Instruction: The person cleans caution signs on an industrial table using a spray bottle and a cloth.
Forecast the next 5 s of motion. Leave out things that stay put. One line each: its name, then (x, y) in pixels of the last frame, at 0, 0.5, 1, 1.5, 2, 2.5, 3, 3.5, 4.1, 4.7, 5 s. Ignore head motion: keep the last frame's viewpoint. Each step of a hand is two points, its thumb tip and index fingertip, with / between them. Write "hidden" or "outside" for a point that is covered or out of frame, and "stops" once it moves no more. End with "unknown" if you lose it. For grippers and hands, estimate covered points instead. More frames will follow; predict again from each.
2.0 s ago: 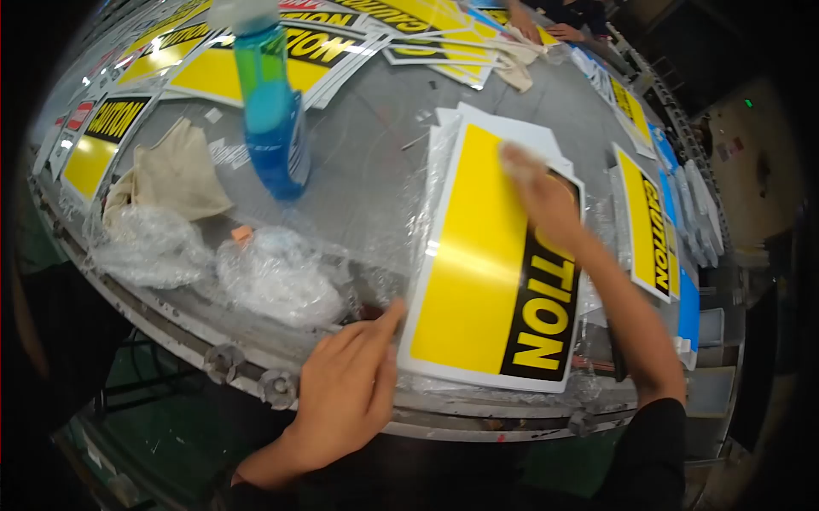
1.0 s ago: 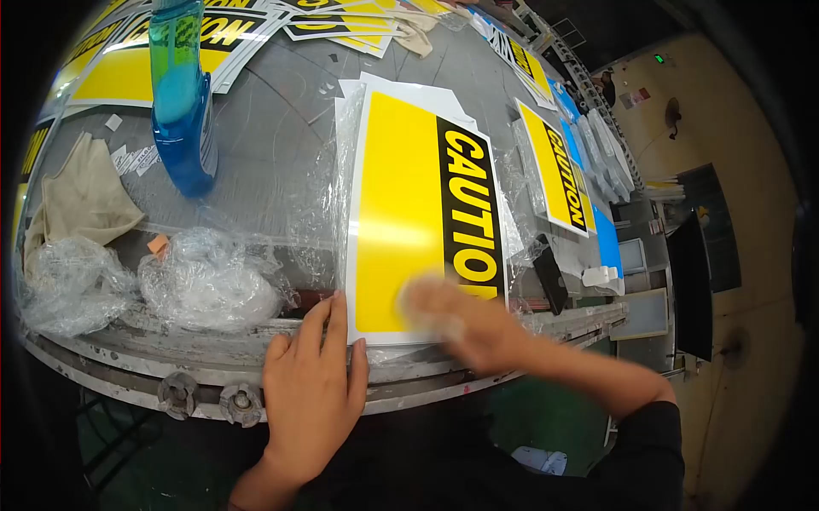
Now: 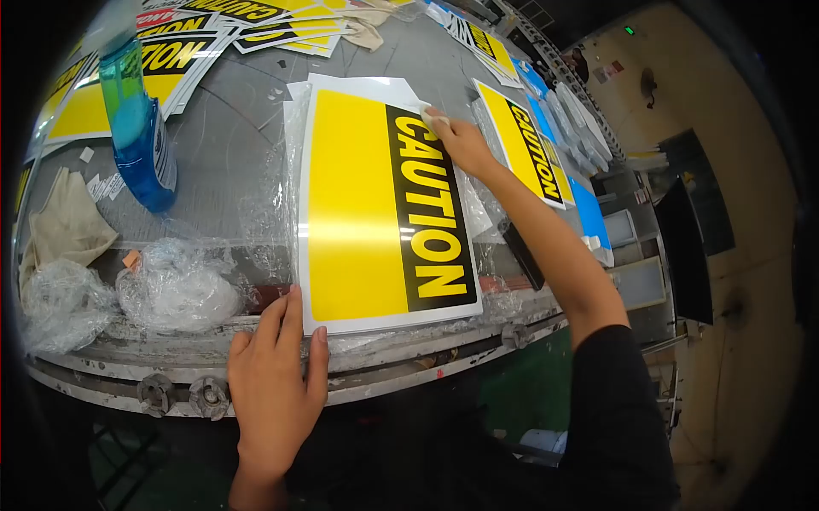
small off-white wiping cloth: (433, 119) (436, 188) (337, 286) (349, 244) (328, 304) (347, 327) (344, 339) (351, 203) (326, 323) (376, 287) (336, 294)
left hand: (312, 336)/(296, 291) (302, 337)/(294, 290) (282, 346)/(283, 277) (280, 351)/(255, 265) (282, 347)/(268, 274) (306, 346)/(289, 290) (299, 351)/(266, 273) (298, 348)/(266, 273) (299, 351)/(273, 277) (305, 342)/(296, 287) (305, 341)/(297, 285)
right hand: (436, 129)/(430, 123) (441, 222)/(423, 208) (353, 322)/(321, 302) (367, 276)/(329, 257) (354, 340)/(319, 322) (318, 329)/(321, 302) (321, 331)/(331, 313) (322, 175)/(337, 174) (323, 328)/(315, 300) (374, 294)/(367, 274) (343, 305)/(322, 284)

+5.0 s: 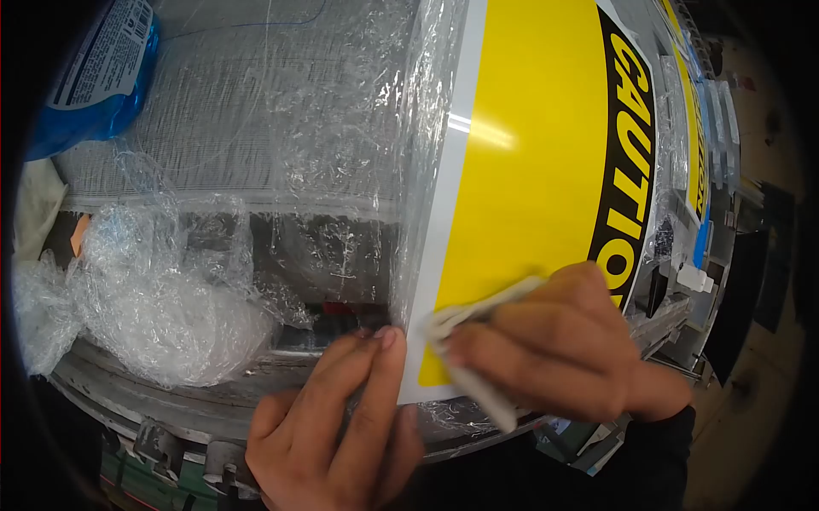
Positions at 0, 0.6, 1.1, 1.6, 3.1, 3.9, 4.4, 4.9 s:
small off-white wiping cloth: (473, 351) (451, 375) (586, 280) (467, 346) (438, 394) (451, 403) (457, 357) outside
left hand: (395, 407)/(406, 335) (392, 407)/(404, 336) (390, 405)/(406, 340) (396, 419)/(398, 341) (405, 448)/(369, 413) (406, 442)/(382, 394) (405, 445)/(387, 391) (396, 433)/(401, 384)
right hand: (474, 357)/(458, 341) (455, 392)/(449, 367) (579, 243)/(585, 216) (471, 395)/(457, 361) (415, 421)/(393, 378) (423, 426)/(405, 391) (434, 368)/(443, 335) outside

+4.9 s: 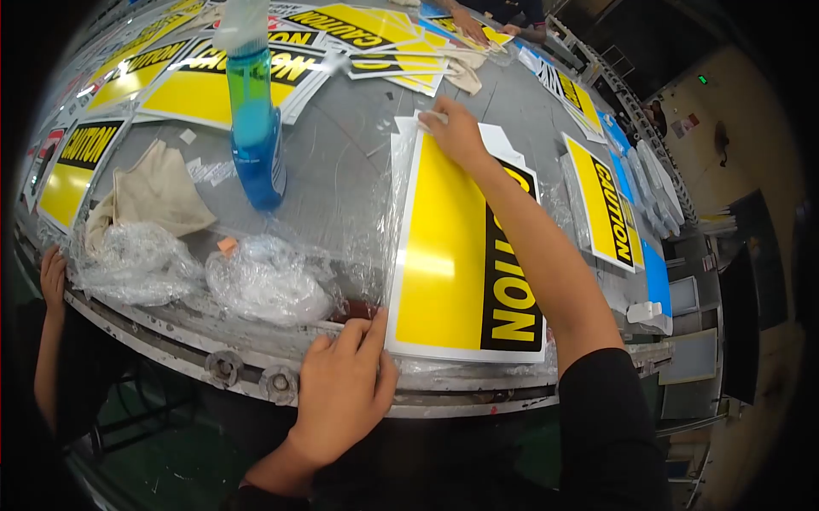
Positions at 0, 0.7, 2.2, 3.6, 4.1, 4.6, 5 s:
small off-white wiping cloth: (431, 121) (484, 149) (435, 128) (405, 327) (416, 324) (515, 218) (558, 236)
left hand: (383, 362)/(384, 315) (380, 358)/(384, 309) (383, 360)/(383, 312) (374, 362)/(363, 285) (375, 359)/(363, 284) (368, 349)/(376, 295) (390, 333)/(392, 308)
right hand: (419, 118)/(435, 116) (471, 155)/(482, 153) (427, 125)/(439, 123) (394, 339)/(401, 331) (411, 321)/(419, 319) (511, 219)/(518, 208) (576, 256)/(578, 244)

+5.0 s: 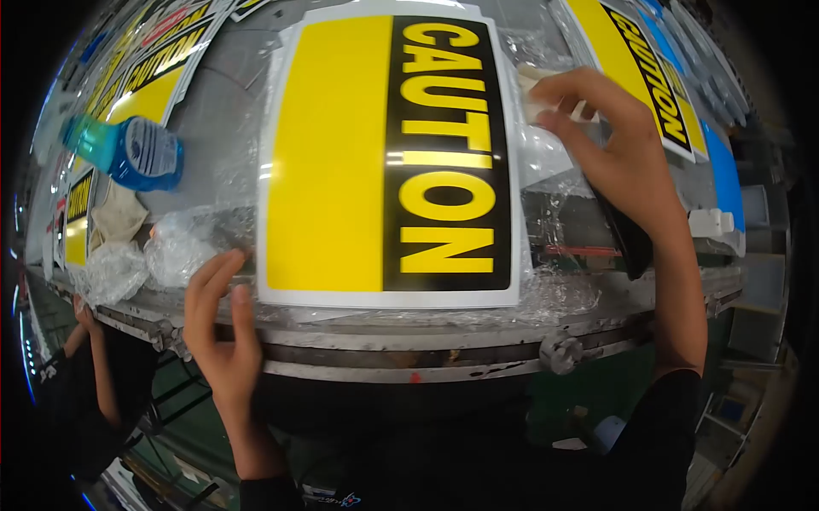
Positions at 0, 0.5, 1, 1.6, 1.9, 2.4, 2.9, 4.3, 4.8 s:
left hand: (237, 288)/(237, 258) (479, 322)/(507, 309) (472, 317)/(491, 309) stops
right hand: (550, 120)/(547, 97) (542, 295)/(544, 298) (537, 288)/(538, 289) (538, 291)/(536, 293) (535, 294)/(536, 293) (540, 300)/(554, 299) (523, 290)/(552, 293) (536, 292)/(549, 298) (534, 295)/(548, 296)

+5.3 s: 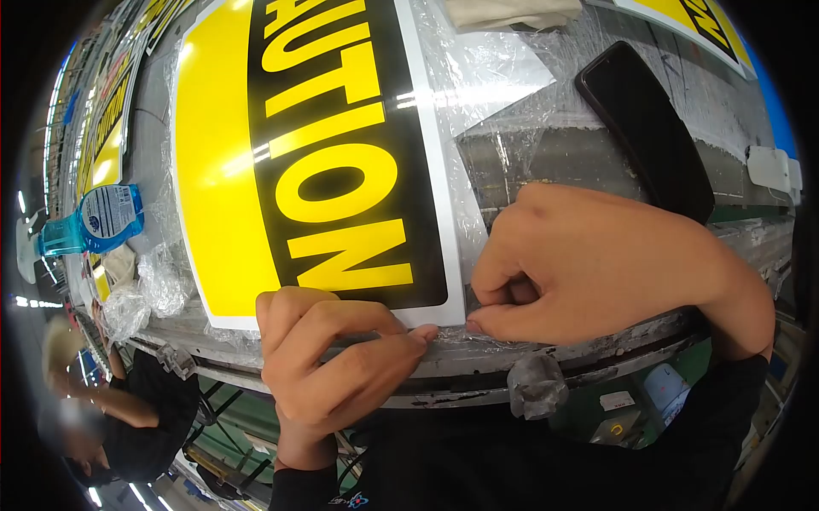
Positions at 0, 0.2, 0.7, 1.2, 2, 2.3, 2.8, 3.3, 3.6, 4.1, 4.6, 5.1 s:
yellow caution sign: (294, 153) (294, 153) (294, 153) (294, 153) (294, 153) (294, 153) (265, 130) (238, 124) (161, 127) (150, 175) (229, 123) hidden
left hand: (409, 335)/(408, 342) (413, 334)/(410, 341) (409, 335)/(408, 342) (409, 335)/(408, 342) (412, 339)/(409, 344) (414, 341)/(408, 348) (404, 480)/(380, 453) (148, 386)/(176, 314) (120, 374)/(117, 325) (169, 418)/(167, 384) (200, 399)/(193, 349) (295, 426)/(303, 410)
right hand: (489, 312)/(519, 308) (489, 313)/(522, 307) (488, 313)/(521, 307) (493, 321)/(529, 306) (494, 322)/(534, 302) (489, 332)/(536, 317) (468, 395)/(462, 347) (419, 464)/(398, 415) outside (534, 510)/(507, 471) (490, 460)/(531, 403) unknown

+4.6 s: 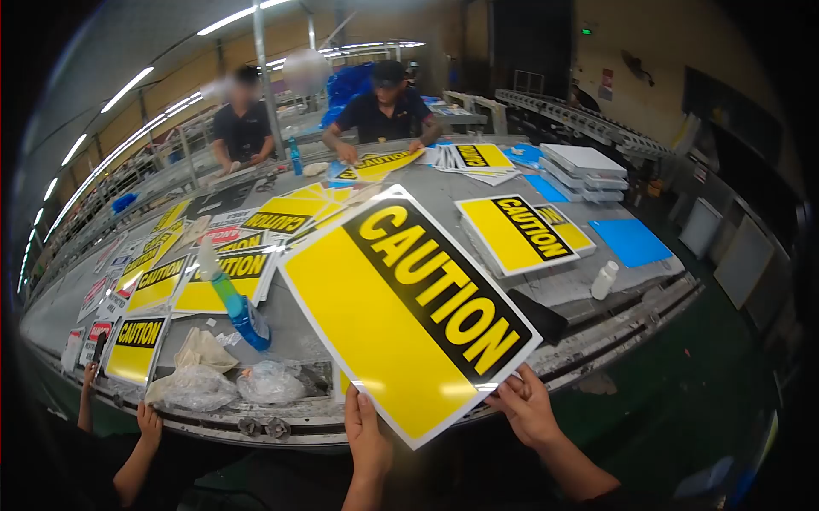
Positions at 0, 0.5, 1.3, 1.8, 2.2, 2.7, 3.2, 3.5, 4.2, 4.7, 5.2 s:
yellow caution sign: (403, 310) (482, 220) (518, 224) (520, 226) stops
left hand: (359, 395)/(364, 375) (427, 388)/(432, 377) (431, 398)/(430, 387) stops
right hand: (500, 386)/(500, 358) (552, 271)/(551, 259) (555, 247)/(556, 242) (556, 252)/(557, 245) (556, 253)/(556, 254) (556, 257)/(558, 258) (555, 260)/(561, 260) (555, 259)/(562, 259) (554, 260)/(562, 260) (553, 260)/(564, 258) (549, 262)/(572, 255)

